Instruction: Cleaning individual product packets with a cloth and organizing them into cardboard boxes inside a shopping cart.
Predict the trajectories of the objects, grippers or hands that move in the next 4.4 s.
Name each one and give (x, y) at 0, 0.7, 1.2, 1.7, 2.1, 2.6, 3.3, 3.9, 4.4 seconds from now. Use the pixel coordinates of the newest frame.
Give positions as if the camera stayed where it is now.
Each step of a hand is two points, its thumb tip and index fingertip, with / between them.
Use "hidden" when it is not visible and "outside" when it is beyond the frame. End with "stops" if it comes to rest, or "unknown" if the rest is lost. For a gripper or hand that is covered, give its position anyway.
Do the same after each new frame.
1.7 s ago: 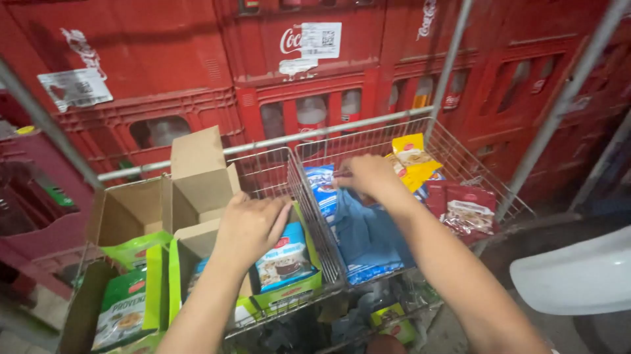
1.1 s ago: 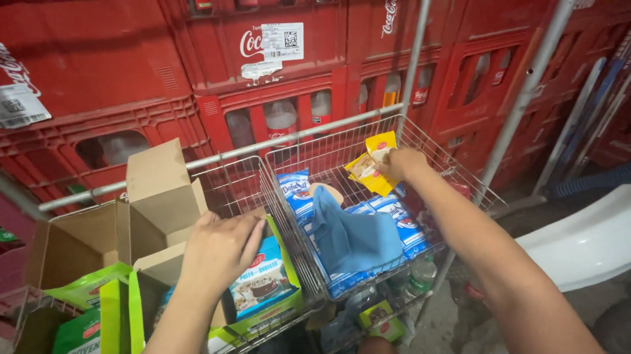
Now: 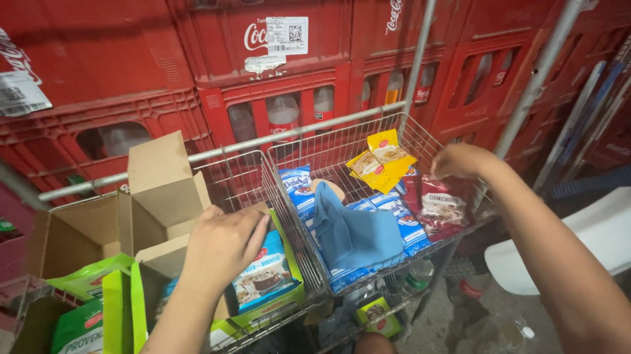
dark red chimichurri packet: (443, 202) (261, 218) (247, 208) (249, 211) (233, 203) (231, 188) (226, 165) (192, 179) (196, 185)
blue cleaning cloth: (356, 233) (356, 233) (356, 233) (351, 230) (324, 154) (247, 207) (268, 182) (265, 181) (272, 172)
left hand: (266, 220)/(258, 227) (278, 234)/(260, 191) (254, 220)/(241, 206) (251, 218)/(242, 205) (239, 211)/(228, 192) (238, 214)/(231, 179) (234, 184)/(230, 149) (199, 184)/(188, 153) (204, 186)/(192, 156)
right hand: (432, 180)/(429, 175) (281, 190)/(275, 187) (314, 190)/(313, 169) (328, 210)/(332, 190) (310, 120)/(330, 111) (242, 200)/(246, 189) (268, 166)/(268, 167) (258, 167)/(266, 164) (263, 151)/(268, 152)

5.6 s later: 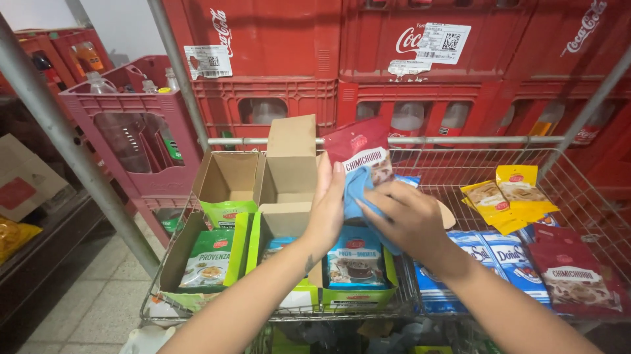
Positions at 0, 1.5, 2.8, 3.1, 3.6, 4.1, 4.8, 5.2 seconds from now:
dark red chimichurri packet: (360, 159) (379, 174) (353, 166) (362, 175) (369, 174) (364, 169) (363, 167) (355, 168)
blue cleaning cloth: (362, 200) (412, 176) (390, 196) (387, 190) (395, 189) (363, 211) (355, 212) (380, 204)
left hand: (338, 163)/(328, 141) (362, 174)/(371, 152) (332, 160)/(333, 146) (349, 167)/(354, 155) (360, 170)/(367, 155) (343, 160)/(351, 143) (345, 159)/(352, 141) (336, 157)/(341, 142)
right hand: (361, 201)/(365, 195) (421, 152)/(419, 148) (383, 183)/(389, 180) (378, 179)/(386, 172) (387, 174)/(394, 169) (364, 214)/(364, 208) (364, 214)/(357, 213) (385, 196)/(380, 195)

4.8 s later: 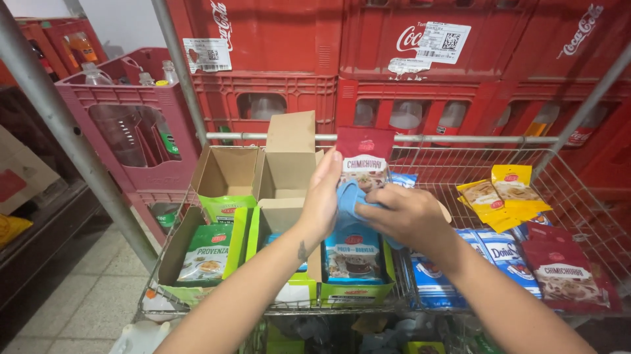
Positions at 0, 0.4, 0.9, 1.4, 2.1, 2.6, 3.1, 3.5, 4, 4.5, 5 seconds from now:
dark red chimichurri packet: (364, 163) (356, 164) (363, 165) (372, 180) (375, 173) (378, 197) (365, 176) (366, 164) (378, 185) (373, 162) (377, 179)
blue cleaning cloth: (355, 207) (380, 200) (375, 203) (403, 178) (376, 197) (402, 184) (400, 184) (366, 204) (405, 182) (369, 203) (404, 180)
left hand: (346, 155)/(353, 137) (337, 153)/(342, 137) (336, 155)/(346, 141) (358, 167)/(367, 154) (353, 164)/(366, 156) (363, 176)/(376, 168) (341, 163)/(351, 148) (343, 159)/(346, 144) (361, 177)/(368, 161) (346, 161)/(349, 145) (370, 172)/(380, 153)
right hand: (364, 210)/(357, 208) (385, 192)/(380, 191) (385, 196)/(384, 198) (407, 169)/(412, 169) (376, 198)/(386, 192) (399, 166)/(406, 171) (396, 166)/(402, 167) (367, 204)/(367, 198) (404, 159)/(411, 164) (370, 199)/(369, 194) (402, 160)/(409, 162)

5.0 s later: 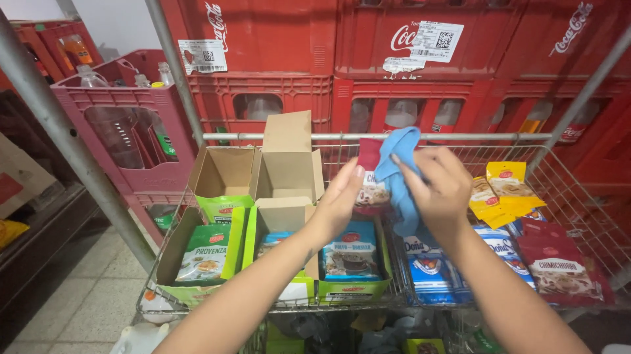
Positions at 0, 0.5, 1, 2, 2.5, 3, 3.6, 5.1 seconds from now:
dark red chimichurri packet: (372, 177) (361, 159) (374, 175) (372, 172) (369, 202) (387, 173) hidden (367, 158)
blue cleaning cloth: (398, 177) (371, 197) (409, 174) (419, 170) (417, 198) (413, 195) (383, 193) (368, 199)
left hand: (365, 170)/(375, 151) (331, 162)/(336, 147) (354, 171)/(360, 152) (353, 163)/(356, 142) (361, 166)/(362, 160) (382, 185)/(380, 163) (377, 186)/(385, 187) (346, 165)/(361, 158)
right hand: (396, 157)/(403, 159) (371, 189)/(369, 188) (407, 150)/(412, 155) (417, 140)/(429, 140) (393, 177)/(404, 135) (402, 161)/(398, 151) (378, 179)/(377, 178) (366, 189)/(361, 182)

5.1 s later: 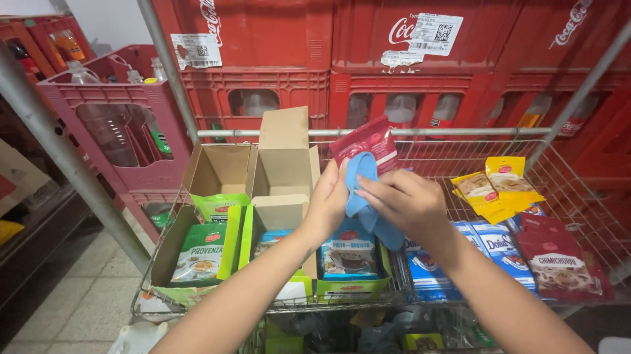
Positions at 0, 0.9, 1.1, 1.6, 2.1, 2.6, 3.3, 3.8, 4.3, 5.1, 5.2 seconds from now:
dark red chimichurri packet: (366, 154) (345, 148) (344, 148) (350, 145) (355, 147) (364, 157) (370, 162) (375, 160) (377, 165) (375, 161) (365, 155)
blue cleaning cloth: (367, 197) (385, 186) (403, 175) (353, 195) (362, 188) (398, 173) (403, 170) (372, 182) (374, 184) (369, 189) (362, 193)
left hand: (344, 162)/(360, 154) (327, 153)/(336, 139) (324, 153)/(334, 140) (327, 155)/(334, 138) (340, 159)/(350, 142) (346, 165)/(353, 150) (350, 166)/(366, 154) (352, 170)/(351, 164) (363, 174)/(366, 165) (350, 173)/(365, 168) (337, 166)/(346, 160)
right hand: (365, 187)/(360, 180) (375, 176)/(379, 171) (400, 152)/(401, 148) (356, 199)/(357, 199) (362, 195)/(364, 185) (402, 149)/(404, 144) (406, 148)/(405, 141) (369, 176)/(365, 169) (365, 178)/(362, 173) (364, 187)/(362, 179) (356, 195)/(356, 186)

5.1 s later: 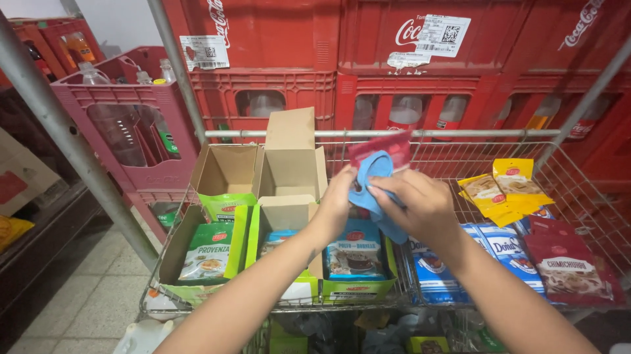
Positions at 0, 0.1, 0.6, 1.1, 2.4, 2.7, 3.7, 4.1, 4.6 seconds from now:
dark red chimichurri packet: (381, 162) (371, 157) (374, 163) (379, 199) (367, 189) (363, 176) (354, 169) (369, 188) (368, 169)
blue cleaning cloth: (376, 191) (368, 195) (359, 199) (403, 185) (397, 187) (386, 203) (378, 209) (408, 184) (367, 216)
left hand: (356, 174)/(371, 169) (343, 167)/(351, 161) (352, 160)/(361, 157) (366, 180)/(378, 194) (353, 169)/(365, 183) (338, 162)/(353, 171) (324, 158)/(339, 166) (352, 169)/(365, 180) (340, 161)/(353, 170)
right hand: (370, 189)/(368, 180) (362, 197)/(362, 188) (363, 206)/(363, 204) (391, 167)/(396, 161) (387, 177)/(391, 173) (378, 193)/(383, 192) (368, 204)/(371, 200) (403, 166)/(407, 158) (363, 210)/(368, 205)

